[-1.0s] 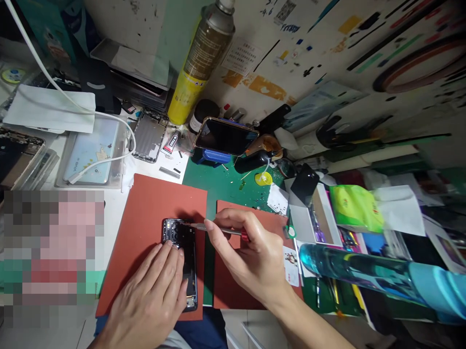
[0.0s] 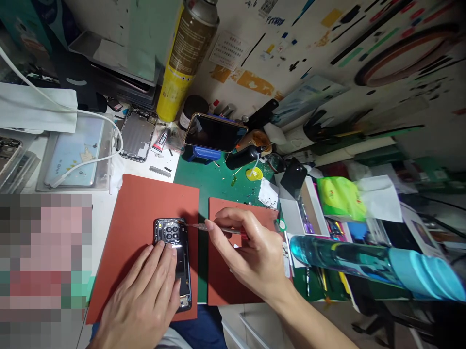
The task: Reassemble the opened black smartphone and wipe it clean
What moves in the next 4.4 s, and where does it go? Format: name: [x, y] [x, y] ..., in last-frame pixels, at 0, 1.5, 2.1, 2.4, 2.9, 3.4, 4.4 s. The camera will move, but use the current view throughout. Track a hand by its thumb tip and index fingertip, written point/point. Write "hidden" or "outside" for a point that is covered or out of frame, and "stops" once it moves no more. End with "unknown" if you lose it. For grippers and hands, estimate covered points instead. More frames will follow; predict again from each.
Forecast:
silver precision screwdriver with red cap: [217, 229] [203, 228] [200, 236] [199, 232] [206, 230] [221, 225] [222, 232]
left hand: [177, 283]/[179, 254] [176, 284]/[177, 257] [179, 289]/[175, 263] [177, 289]/[174, 263] [175, 284]/[176, 257] [175, 282]/[178, 255] [176, 281]/[179, 253]
right hand: [213, 224]/[216, 223] [188, 244]/[186, 210] [194, 227]/[192, 230] [189, 223]/[191, 225] [197, 220]/[196, 232] [213, 219]/[220, 226] [214, 230]/[216, 233]

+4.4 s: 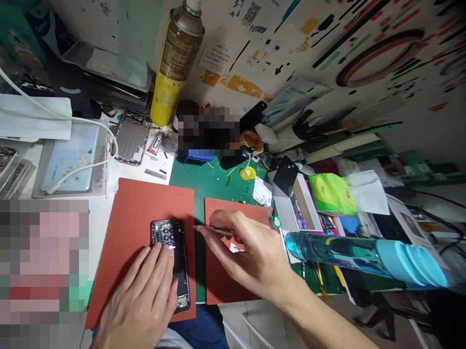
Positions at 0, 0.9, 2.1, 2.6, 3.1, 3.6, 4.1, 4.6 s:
silver precision screwdriver with red cap: [216, 231] [220, 236] [207, 235] [203, 234] [204, 234] [207, 237] [222, 249] [216, 249]
left hand: [175, 282]/[176, 254] [175, 282]/[177, 255] [175, 283]/[175, 256] [174, 283]/[173, 257] [175, 282]/[176, 256] [174, 284]/[175, 258] [175, 283]/[177, 256] [171, 286]/[177, 267]
right hand: [208, 230]/[210, 232] [212, 234]/[217, 237] [199, 233]/[195, 228] [196, 240]/[194, 230] [198, 232]/[196, 232] [203, 225]/[198, 233] [215, 242]/[217, 246] [208, 247]/[207, 250]

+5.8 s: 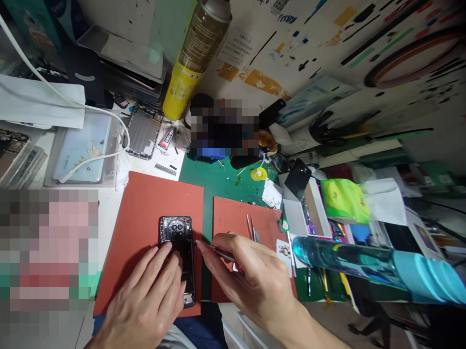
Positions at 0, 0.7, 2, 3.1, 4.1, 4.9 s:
silver precision screwdriver with red cap: [220, 252] [246, 220] [219, 272] [226, 288] [210, 252] [204, 247]
left hand: [179, 285]/[182, 271] [179, 282]/[184, 264] [163, 274]/[171, 279] [171, 277]/[177, 276] [183, 287]/[178, 272] [181, 287]/[177, 273]
right hand: [209, 246]/[212, 256] [240, 216]/[250, 217] [216, 257]/[224, 266] [218, 285]/[221, 285] [207, 253]/[200, 247] [192, 240]/[192, 243]

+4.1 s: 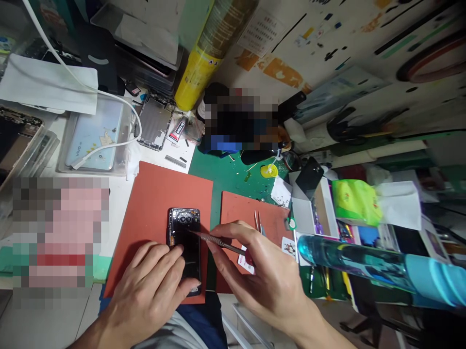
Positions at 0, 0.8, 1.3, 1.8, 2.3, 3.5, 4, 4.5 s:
opened black smartphone: [184, 249] [186, 249] [185, 249] [184, 249] [185, 249] [174, 236] [174, 236] [171, 233]
silver precision screwdriver with red cap: [221, 243] [216, 238] [214, 235] [216, 237] [216, 236] [287, 226] [285, 238] [285, 238]
right hand: [218, 243]/[213, 238] [205, 230]/[205, 233] [207, 231]/[203, 233] [205, 231]/[202, 231] [204, 231]/[202, 233] [298, 235]/[288, 233] [249, 300]/[237, 288] [205, 280]/[205, 255]

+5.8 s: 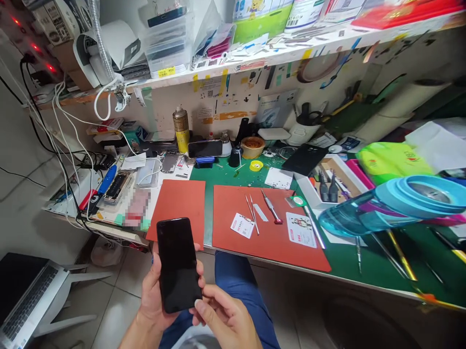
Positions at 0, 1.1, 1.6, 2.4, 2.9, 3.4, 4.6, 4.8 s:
opened black smartphone: [178, 265] [180, 269] [185, 269] [191, 261] [195, 254] [198, 254] stops
left hand: [156, 251]/[194, 247] [162, 254]/[194, 250] [172, 273]/[179, 242] [176, 289]/[177, 260] [174, 256]/[175, 266] [181, 267]/[187, 250] [183, 265]/[190, 254] [181, 263]/[189, 255]
right hand: [196, 298]/[189, 302] [198, 299]/[190, 306] [202, 293]/[197, 302] [205, 291]/[199, 293] [210, 294]/[206, 289] [211, 284]/[209, 282] [214, 287]/[212, 286] [214, 287]/[211, 285]

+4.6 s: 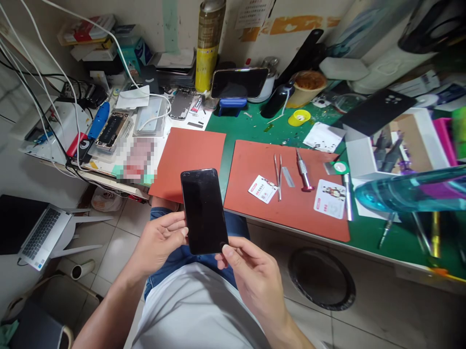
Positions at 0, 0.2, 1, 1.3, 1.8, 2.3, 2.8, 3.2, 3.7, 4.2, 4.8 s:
left hand: [194, 227]/[199, 214] [191, 225]/[198, 215] [192, 222]/[198, 217] [182, 208]/[194, 217] [201, 238]/[190, 211] [210, 243]/[195, 215] [209, 240]/[196, 213] stops
right hand: [225, 248]/[219, 245] [225, 248]/[219, 244] [224, 244]/[220, 241] [223, 245]/[216, 241] [218, 234]/[212, 236] [217, 233]/[205, 234] [218, 234]/[209, 241] [224, 233]/[222, 245] [205, 222]/[206, 225] [210, 224]/[204, 231] [218, 232]/[207, 239]

